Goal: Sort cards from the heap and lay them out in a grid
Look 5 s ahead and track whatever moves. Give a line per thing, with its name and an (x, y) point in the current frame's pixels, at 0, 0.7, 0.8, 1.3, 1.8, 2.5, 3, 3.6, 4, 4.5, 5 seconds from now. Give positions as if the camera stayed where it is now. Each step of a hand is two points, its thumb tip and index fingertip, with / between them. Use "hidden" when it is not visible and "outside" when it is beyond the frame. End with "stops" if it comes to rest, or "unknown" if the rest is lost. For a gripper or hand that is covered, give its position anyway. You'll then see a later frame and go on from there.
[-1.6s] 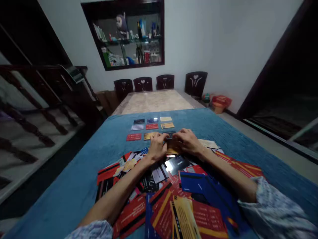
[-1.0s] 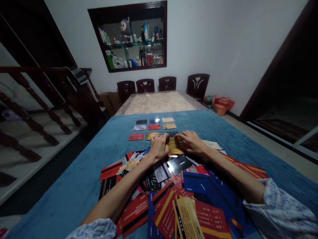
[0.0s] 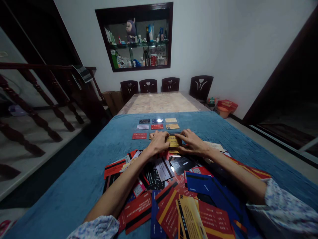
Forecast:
gold card: (174, 141) (162, 133) (160, 133) (157, 135) stops
silver-white card with magnetic stripe: (164, 170) (164, 170) (164, 170) (164, 170) (164, 170) (164, 170) (164, 170) (165, 170) (166, 168) (164, 163) (165, 160)
left hand: (168, 143)/(169, 138) (157, 139)/(159, 133) (156, 139)/(157, 133) (152, 140)/(153, 136) (151, 140)/(151, 138) (149, 140)/(152, 137) (150, 141)/(152, 137) (165, 172)/(161, 166) (167, 177)/(165, 167) (159, 168)/(166, 163) (162, 165)/(163, 165)
right hand: (178, 147)/(173, 136) (167, 139)/(165, 132) (166, 139)/(164, 131) (163, 139)/(163, 135) (163, 139)/(163, 136) (164, 139)/(163, 137) (164, 140)/(163, 134) (163, 153)/(161, 153) (163, 155)/(160, 157) (169, 154)/(161, 155) unknown

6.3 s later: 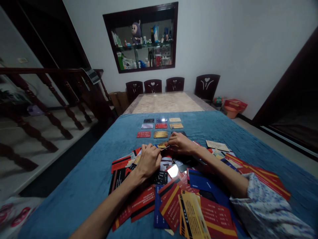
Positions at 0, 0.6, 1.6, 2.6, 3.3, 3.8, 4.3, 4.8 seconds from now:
silver-white card with magnetic stripe: (163, 150) (160, 147) (161, 145) (155, 143) (147, 128) (147, 126) stops
left hand: (159, 153)/(161, 156) (152, 150)/(158, 145) (155, 150)/(157, 141) (149, 150)/(153, 142) (142, 135)/(146, 131) (142, 130)/(146, 128) stops
right hand: (170, 149)/(166, 149) (169, 146)/(162, 142) (167, 151)/(162, 139) (163, 149)/(161, 141) (153, 136)/(154, 131) (153, 130)/(153, 128) stops

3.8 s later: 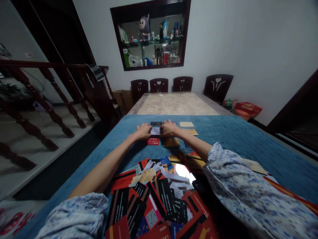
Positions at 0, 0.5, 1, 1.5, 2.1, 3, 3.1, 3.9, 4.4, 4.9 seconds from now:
glossy dark card: (206, 185) (206, 185) (206, 185) (206, 185) (206, 185) (206, 185) (206, 185) (207, 185) (203, 182) (200, 175)
right hand: (161, 136)/(161, 133) (160, 134)/(160, 131) (160, 134)/(159, 131) (160, 134)/(159, 131) (166, 135)/(164, 131) (202, 161)/(201, 162) (207, 165)/(206, 167) (220, 194)/(209, 182) (220, 191)/(210, 182) (218, 173)/(210, 172)

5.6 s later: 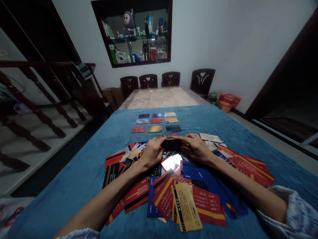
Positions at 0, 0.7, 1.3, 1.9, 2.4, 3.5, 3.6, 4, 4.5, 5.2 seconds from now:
glossy dark card: (172, 144) (171, 143) (172, 144) (173, 137) (173, 128) stops
left hand: (161, 148)/(168, 141) (162, 149)/(167, 138) (164, 151)/(167, 139) (165, 143)/(169, 136) (166, 133)/(169, 128) stops
right hand: (183, 146)/(175, 138) (180, 149)/(172, 136) (179, 148)/(172, 137) (179, 142)/(175, 133) (180, 133)/(176, 126) (180, 133)/(175, 126) (180, 133)/(175, 126) (179, 133)/(176, 127) (178, 132)/(176, 127) (183, 130)/(180, 126)

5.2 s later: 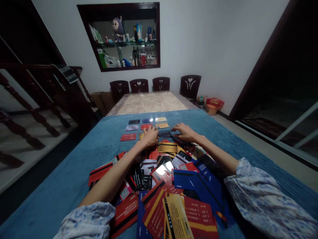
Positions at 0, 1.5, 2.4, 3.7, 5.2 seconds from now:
gold card with magnetic stripe: (168, 149) (169, 149) (170, 148) (169, 137) (166, 143)
left hand: (157, 138)/(159, 136) (166, 153)/(165, 153) (164, 148)/(165, 152) (158, 141)/(163, 141) (156, 144)/(160, 141)
right hand: (174, 136)/(171, 132) (175, 153)/(171, 146) (175, 149)/(173, 149) (172, 135)/(169, 133) (172, 149)/(165, 138)

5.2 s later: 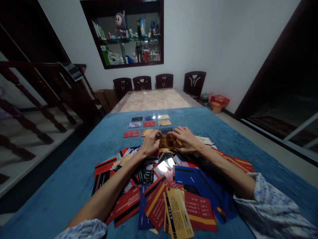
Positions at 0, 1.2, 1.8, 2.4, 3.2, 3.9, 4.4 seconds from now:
gold card with magnetic stripe: (168, 140) (167, 137) (163, 136) (151, 130) (148, 132) stops
left hand: (158, 140)/(162, 138) (159, 143)/(163, 134) (155, 140)/(158, 132) (143, 135)/(146, 130) (142, 137)/(144, 136) stops
right hand: (174, 146)/(167, 135) (176, 141)/(171, 132) (169, 139)/(167, 132) (158, 134)/(157, 130) (155, 135)/(154, 132) stops

